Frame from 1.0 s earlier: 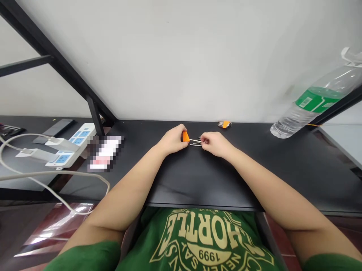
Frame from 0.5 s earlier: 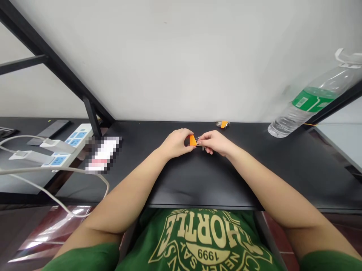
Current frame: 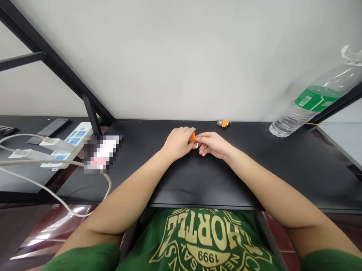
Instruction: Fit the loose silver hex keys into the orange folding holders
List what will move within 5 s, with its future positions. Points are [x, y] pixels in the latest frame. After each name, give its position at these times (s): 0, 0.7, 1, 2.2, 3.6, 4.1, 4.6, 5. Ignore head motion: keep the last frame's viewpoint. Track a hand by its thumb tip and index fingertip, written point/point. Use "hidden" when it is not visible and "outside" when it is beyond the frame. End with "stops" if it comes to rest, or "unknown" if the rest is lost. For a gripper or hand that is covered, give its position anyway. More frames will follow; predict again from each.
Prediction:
orange hex key holder: [192, 138] [191, 131] [187, 132] [191, 136] [193, 137] [193, 137] [194, 137] [190, 137]
silver hex key: hidden [197, 150] [200, 134] [198, 137] hidden hidden hidden hidden
left hand: [193, 142]/[196, 131] [190, 137]/[193, 125] [188, 136]/[189, 126] [191, 140]/[194, 130] [195, 142]/[196, 132] [194, 141]/[196, 132] [195, 142]/[196, 132] [190, 141]/[195, 132]
right hand: [195, 139]/[194, 141] [206, 151]/[205, 150] [208, 138]/[206, 136] [199, 135]/[200, 137] unknown

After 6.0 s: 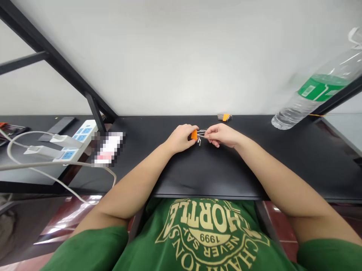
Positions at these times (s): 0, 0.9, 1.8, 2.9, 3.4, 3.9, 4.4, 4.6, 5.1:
left hand: [194, 139]/[199, 130] [195, 140]/[198, 133] [193, 140]/[199, 131] [197, 141]/[201, 132] [197, 141]/[199, 136] [191, 137]/[196, 126] [193, 137]/[197, 123] [194, 138]/[198, 126] [194, 138]/[199, 128]
right hand: [204, 139]/[206, 138] [202, 133]/[203, 134] [207, 139]/[206, 141] [200, 135]/[199, 134] [198, 137]/[200, 136] [207, 133]/[204, 132] [210, 138]/[209, 138] [207, 137]/[205, 137] [206, 135]/[204, 136]

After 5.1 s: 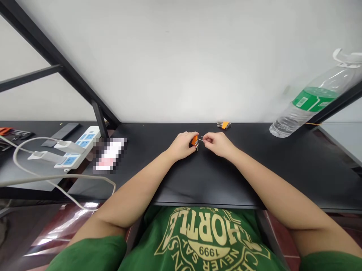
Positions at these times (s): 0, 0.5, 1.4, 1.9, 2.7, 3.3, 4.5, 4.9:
left hand: [195, 146]/[200, 136] [197, 148]/[201, 142] [196, 146]/[200, 136] [196, 148]/[200, 139] [196, 148]/[201, 140] stops
right hand: [206, 143]/[204, 144] [198, 139]/[203, 141] [212, 147]/[211, 147] [208, 146]/[207, 146] stops

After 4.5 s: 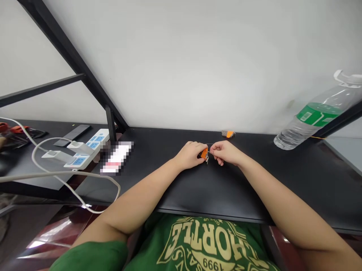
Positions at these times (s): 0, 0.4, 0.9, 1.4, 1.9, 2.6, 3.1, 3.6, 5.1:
thin silver hex key: [209, 145] [209, 145] [209, 145] hidden hidden [213, 156] [209, 145] [209, 147] [204, 149]
left hand: [203, 158]/[207, 150] [203, 157]/[207, 150] [203, 157]/[208, 149] [204, 158]/[209, 151] [205, 157]/[208, 148] [201, 153]/[206, 143] [201, 153]/[205, 144] [201, 153]/[206, 144] [203, 153]/[203, 145]
right hand: [214, 156]/[212, 154] [215, 155]/[212, 154] [216, 156]/[213, 154] [208, 151]/[212, 152] [205, 149]/[209, 149] [219, 155]/[220, 155] [215, 152]/[216, 152] [214, 153]/[214, 154] [203, 151]/[205, 151]

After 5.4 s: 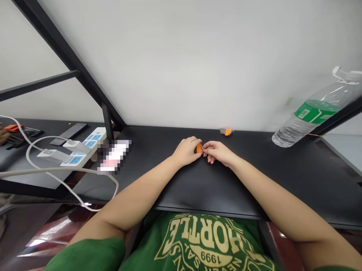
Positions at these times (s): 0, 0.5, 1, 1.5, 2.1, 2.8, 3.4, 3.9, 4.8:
orange hex key holder: [199, 148] [198, 147] [192, 140] stops
orange hex key holder: [228, 132] [226, 134] [223, 137] [203, 149] [203, 147] [207, 146] [198, 143] [199, 144] [201, 147]
bunch of silver hex keys: hidden hidden hidden hidden hidden [203, 149] [227, 135] [227, 150] [229, 151]
left hand: [201, 152]/[203, 142] [199, 150]/[199, 139] [195, 142]/[198, 136] [206, 155]/[207, 149] [208, 155]/[206, 145] [211, 155]/[207, 146] [205, 151]/[200, 142] [206, 152]/[201, 143] [205, 154]/[204, 144]
right hand: [202, 151]/[203, 149] [219, 138]/[218, 136] [222, 140]/[221, 135] [204, 154]/[204, 147] [206, 146]/[205, 143] [207, 133]/[207, 144] [231, 122]/[235, 133] [219, 138]/[226, 145] [228, 141]/[225, 142]

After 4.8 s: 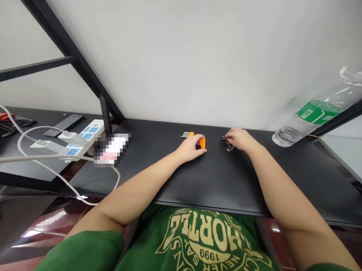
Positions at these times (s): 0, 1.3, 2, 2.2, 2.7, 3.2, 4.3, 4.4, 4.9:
right hand: [229, 138]/[225, 139] [215, 135]/[215, 133] [216, 137]/[215, 135] [214, 142]/[212, 141] [218, 139]/[215, 140] [224, 140]/[230, 143] [219, 129]/[217, 135] stops

